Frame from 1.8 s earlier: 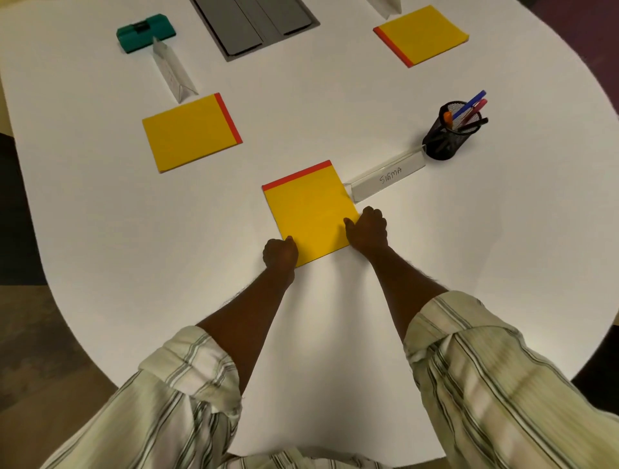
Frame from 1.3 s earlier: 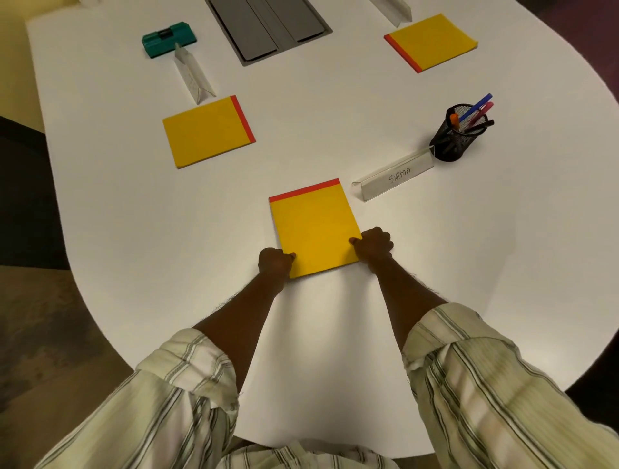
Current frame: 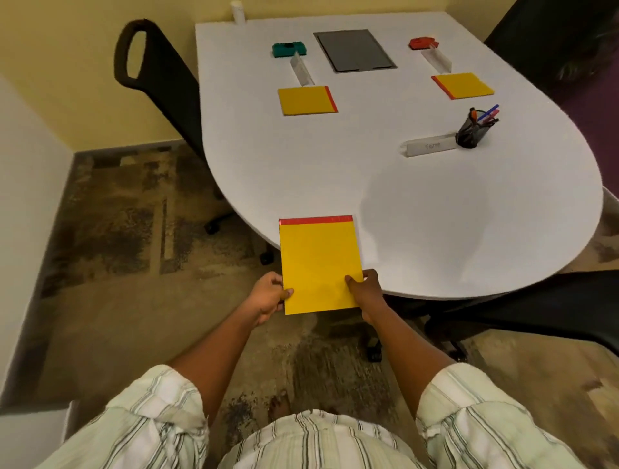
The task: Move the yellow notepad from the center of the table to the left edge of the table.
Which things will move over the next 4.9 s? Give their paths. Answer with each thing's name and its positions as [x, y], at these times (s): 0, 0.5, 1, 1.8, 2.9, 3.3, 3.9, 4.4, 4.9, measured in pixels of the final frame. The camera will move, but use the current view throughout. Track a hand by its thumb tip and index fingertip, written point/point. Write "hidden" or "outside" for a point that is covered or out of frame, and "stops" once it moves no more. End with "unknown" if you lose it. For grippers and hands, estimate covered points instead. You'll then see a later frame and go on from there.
yellow notepad with red binding: [320, 264] [258, 274] [126, 279] [22, 170] [50, 65] [84, 42] [133, 20] [169, 14] [200, 11]
left hand: [289, 294]/[286, 288] [230, 312]/[225, 301] [99, 315]/[98, 308] outside [21, 71]/[28, 66] [61, 48]/[62, 43] [115, 21]/[120, 17] [152, 12]/[161, 10] [185, 7]/[193, 5]
right hand: [349, 276]/[357, 276] [286, 278]/[294, 272] [158, 279]/[166, 275] [49, 171]/[65, 156] [64, 73]/[81, 70] [96, 52]/[112, 47] [134, 31]/[150, 30] [167, 28]/[181, 28] [196, 22]/[210, 25]

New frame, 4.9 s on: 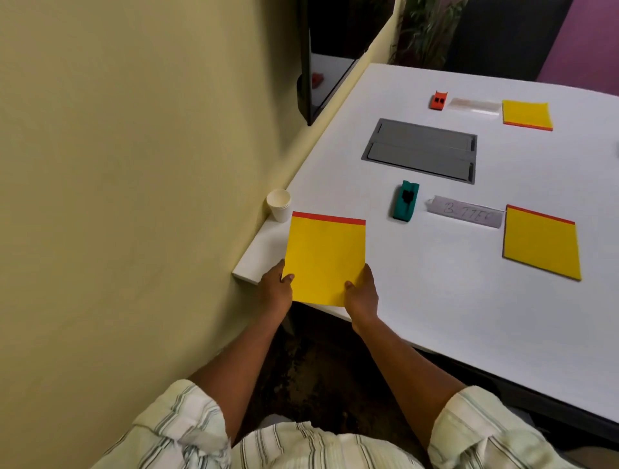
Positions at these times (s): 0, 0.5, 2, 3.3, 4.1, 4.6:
yellow notepad with red binding: [325, 259] [340, 221] [326, 183] [317, 188] [316, 183] [322, 182]
left hand: [289, 273]/[284, 258] [296, 233]/[295, 210] [304, 178]/[297, 171] [306, 193]/[302, 185] [323, 193]/[316, 192] [339, 213]/[332, 204]
right hand: [352, 281]/[368, 264] [353, 237]/[371, 228] [343, 183]/[354, 178] [330, 194]/[340, 190] [338, 194]/[346, 191] [341, 216]/[358, 213]

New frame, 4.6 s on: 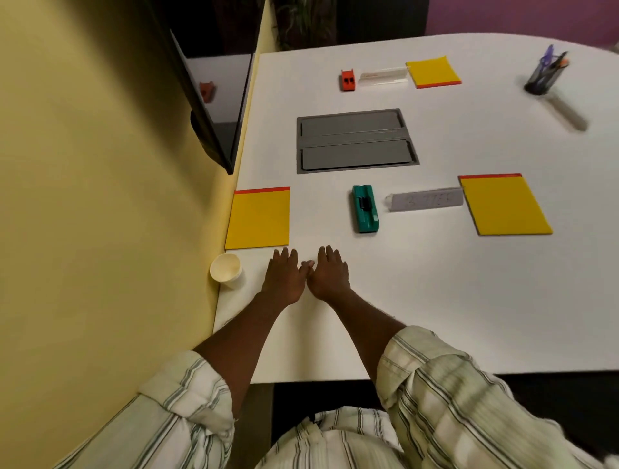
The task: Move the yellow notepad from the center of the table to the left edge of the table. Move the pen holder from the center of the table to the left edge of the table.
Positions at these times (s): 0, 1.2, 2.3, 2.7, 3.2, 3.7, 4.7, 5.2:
left hand: [308, 265]/[293, 253] outside outside outside outside outside outside outside
right hand: [310, 267]/[326, 251] outside outside outside outside outside outside outside

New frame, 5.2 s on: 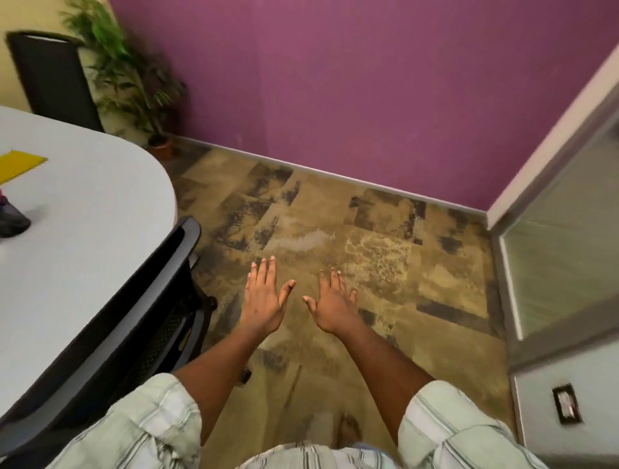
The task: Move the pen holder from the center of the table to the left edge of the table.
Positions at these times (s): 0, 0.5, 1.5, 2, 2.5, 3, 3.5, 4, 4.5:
black mesh pen holder with pens: [10, 218] [10, 218] [10, 218] [10, 218] [10, 218] [10, 218] [2, 217] [39, 191] [121, 160]
left hand: [293, 277]/[270, 254] [274, 198]/[243, 195] [182, 162]/[158, 171] [119, 174]/[103, 195] [52, 189]/[33, 207] [31, 206]/outside [31, 202]/outside [75, 180]/[33, 189] [145, 150]/[112, 154]
right hand: [306, 289]/[323, 265] [286, 207]/[292, 189] [200, 158]/[191, 147] [145, 167]/[131, 160] [79, 178]/[67, 173] [29, 200]/[0, 197] [13, 204]/outside [55, 181]/[27, 180] [135, 151]/[109, 146]

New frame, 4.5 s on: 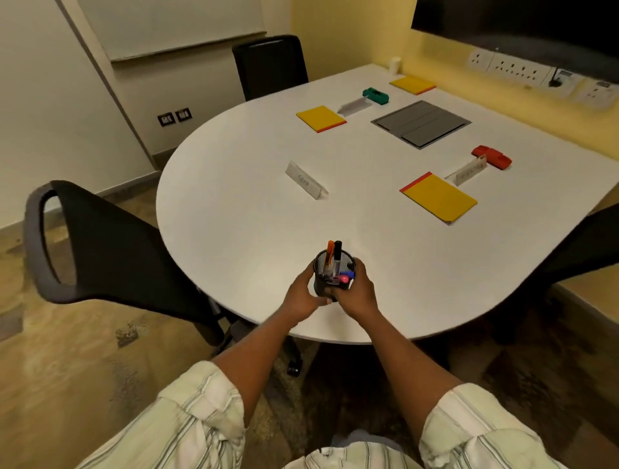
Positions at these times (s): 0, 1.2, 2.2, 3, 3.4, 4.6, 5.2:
black mesh pen holder with pens: [334, 273] [101, 449] outside [21, 175] [69, 132] [165, 69] [219, 40]
left hand: [332, 302]/[321, 260] outside/[76, 453] outside [3, 186]/[10, 169] [56, 139]/[59, 126] [154, 70]/[162, 65] [211, 44]/[216, 35]
right hand: [325, 287]/[342, 258] outside/[102, 437] outside outside/[14, 166] [48, 132]/[66, 124] [150, 64]/[162, 60] [206, 35]/[216, 31]

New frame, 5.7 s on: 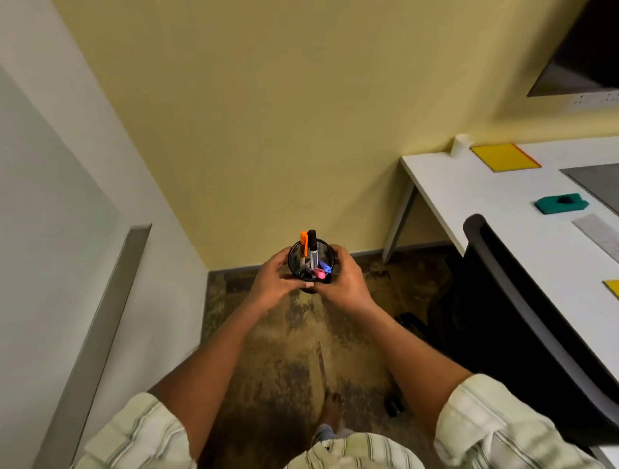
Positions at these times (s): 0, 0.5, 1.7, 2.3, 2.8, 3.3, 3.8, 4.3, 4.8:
black mesh pen holder with pens: [312, 263] [353, 179] [470, 134] [519, 125] [564, 130] [594, 122] [587, 129] [584, 136] [583, 136]
left hand: [314, 283]/[302, 245] [353, 197]/[350, 171] [459, 146]/[471, 129] [507, 133]/[525, 116] [549, 139]/[557, 130] [569, 134]/[574, 129] [563, 136]/[566, 131] [571, 139]/[574, 133] [564, 147]/[569, 137]
right hand: [305, 280]/[322, 245] [345, 191]/[363, 173] [456, 136]/[481, 130] [502, 131]/[536, 126] [552, 131]/[585, 122] [578, 124]/[606, 119] [574, 130]/[601, 127] [573, 135]/[603, 137] [571, 136]/[603, 138]

